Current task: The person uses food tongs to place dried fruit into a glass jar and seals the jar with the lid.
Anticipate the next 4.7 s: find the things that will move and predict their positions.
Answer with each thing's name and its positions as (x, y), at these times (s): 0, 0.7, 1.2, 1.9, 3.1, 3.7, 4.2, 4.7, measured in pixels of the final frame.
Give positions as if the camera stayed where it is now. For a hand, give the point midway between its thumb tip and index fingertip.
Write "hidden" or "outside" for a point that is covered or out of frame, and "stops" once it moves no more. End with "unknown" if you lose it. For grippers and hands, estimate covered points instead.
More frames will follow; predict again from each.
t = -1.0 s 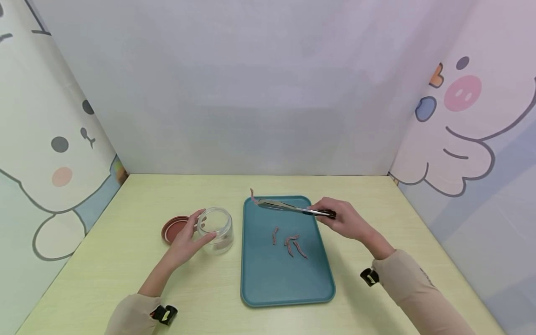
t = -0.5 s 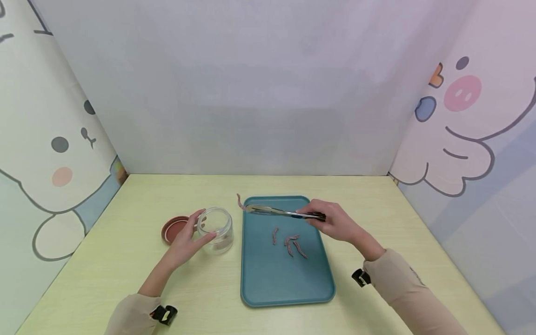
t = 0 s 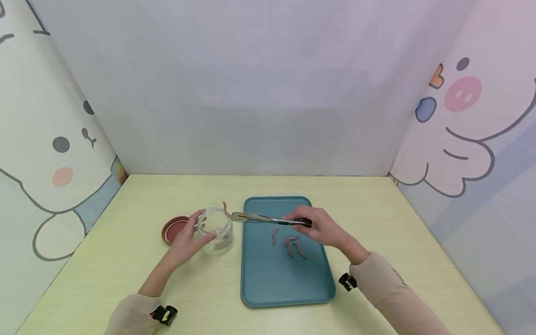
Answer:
metal food tongs: (271, 220) (263, 221) (285, 213) (317, 224) (330, 238) (329, 241) (329, 239) (327, 228)
reddish dried fruit strip: (291, 239) (291, 239) (291, 239) (291, 239) (291, 239) (291, 239) (290, 236) (289, 220)
right hand: (290, 226) (282, 228) (302, 222) (334, 232) (346, 245) (346, 249) (346, 248) (344, 238)

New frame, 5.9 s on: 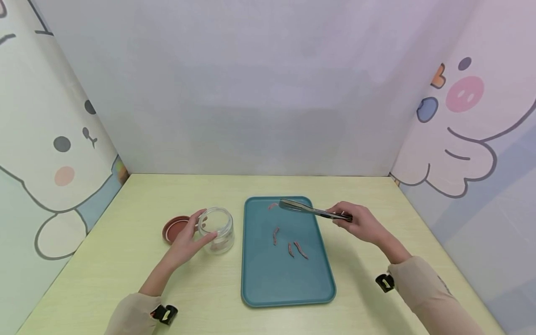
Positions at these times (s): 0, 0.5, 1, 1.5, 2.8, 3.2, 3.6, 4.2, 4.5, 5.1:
metal food tongs: (316, 211) (305, 209) (289, 208) (270, 212) (279, 214) (296, 232) (302, 244) stops
reddish dried fruit strip: (275, 205) (264, 204) (244, 206) (225, 213) hidden hidden hidden hidden hidden hidden
right hand: (333, 220) (324, 217) (306, 215) (288, 218) (294, 226) (311, 244) (318, 257) stops

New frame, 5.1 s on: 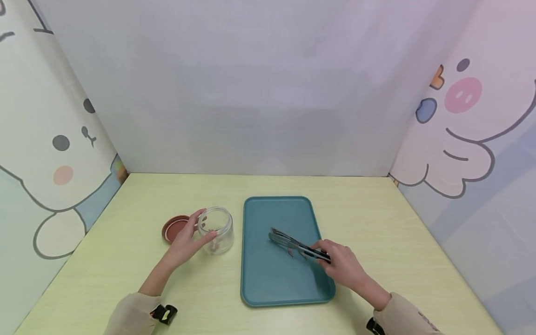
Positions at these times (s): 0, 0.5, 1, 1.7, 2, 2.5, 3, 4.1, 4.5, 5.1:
metal food tongs: (300, 247) (300, 246) (301, 245) (308, 226) (307, 213) (293, 210) (278, 209) (251, 221) (250, 223) (272, 222)
reddish dried fruit strip: (275, 235) (271, 233) (271, 232) (280, 212) (276, 198) (260, 194) (241, 196) (214, 210) (215, 213) hidden
right hand: (316, 259) (317, 259) (318, 258) (324, 238) (323, 226) (311, 223) (296, 221) (269, 231) (267, 232) (288, 232)

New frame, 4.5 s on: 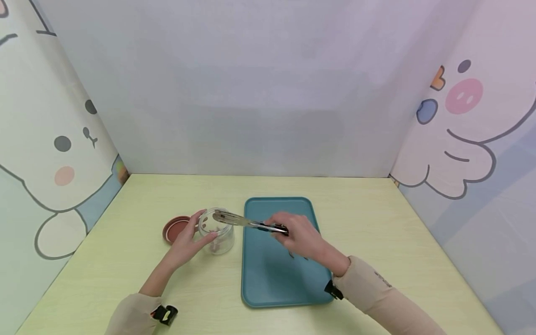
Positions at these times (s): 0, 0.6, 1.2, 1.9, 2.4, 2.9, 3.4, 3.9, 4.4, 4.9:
metal food tongs: (250, 223) (273, 223) (294, 228) (311, 240) (322, 249) (330, 256) (339, 260) (338, 262) (335, 262) (334, 259)
reddish dried fruit strip: (305, 258) (305, 258) (305, 258) (305, 258) (305, 258) (305, 258) (305, 258) (305, 258) (298, 247) (297, 246)
right hand: (268, 233) (289, 233) (310, 240) (327, 251) (338, 261) (346, 268) (357, 272) (356, 274) stops

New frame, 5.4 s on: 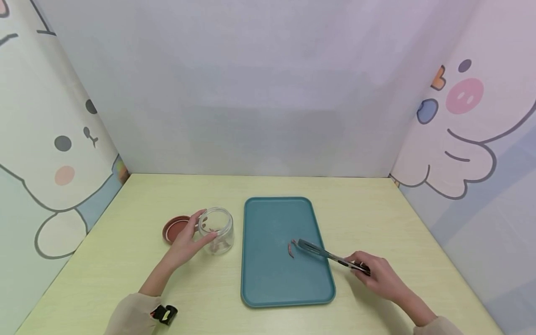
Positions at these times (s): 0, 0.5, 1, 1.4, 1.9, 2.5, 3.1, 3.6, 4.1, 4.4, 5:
metal food tongs: (333, 257) (333, 248) (328, 235) (318, 226) (304, 218) (279, 214) (256, 220) (248, 224) (256, 219) (266, 219) (283, 223)
reddish dried fruit strip: (296, 242) (296, 233) (291, 221) (280, 212) (266, 206) (238, 204) (215, 213) (211, 219) hidden hidden hidden
right hand: (352, 272) (350, 263) (345, 249) (336, 239) (322, 230) (298, 225) (274, 229) (266, 233) (273, 230) (281, 229) (297, 235)

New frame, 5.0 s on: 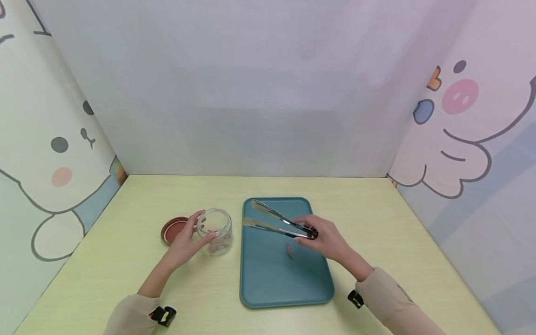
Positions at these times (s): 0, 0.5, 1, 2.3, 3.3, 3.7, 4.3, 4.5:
metal food tongs: (281, 223) (296, 233) (315, 242) (323, 262) (322, 260) (322, 250) (317, 228) (312, 224)
reddish dried fruit strip: (289, 251) (289, 251) (289, 251) (289, 251) (287, 249) (286, 237) (281, 216) (276, 211)
right hand: (295, 235) (310, 243) (329, 253) (339, 275) (338, 274) (338, 264) (332, 241) (328, 237)

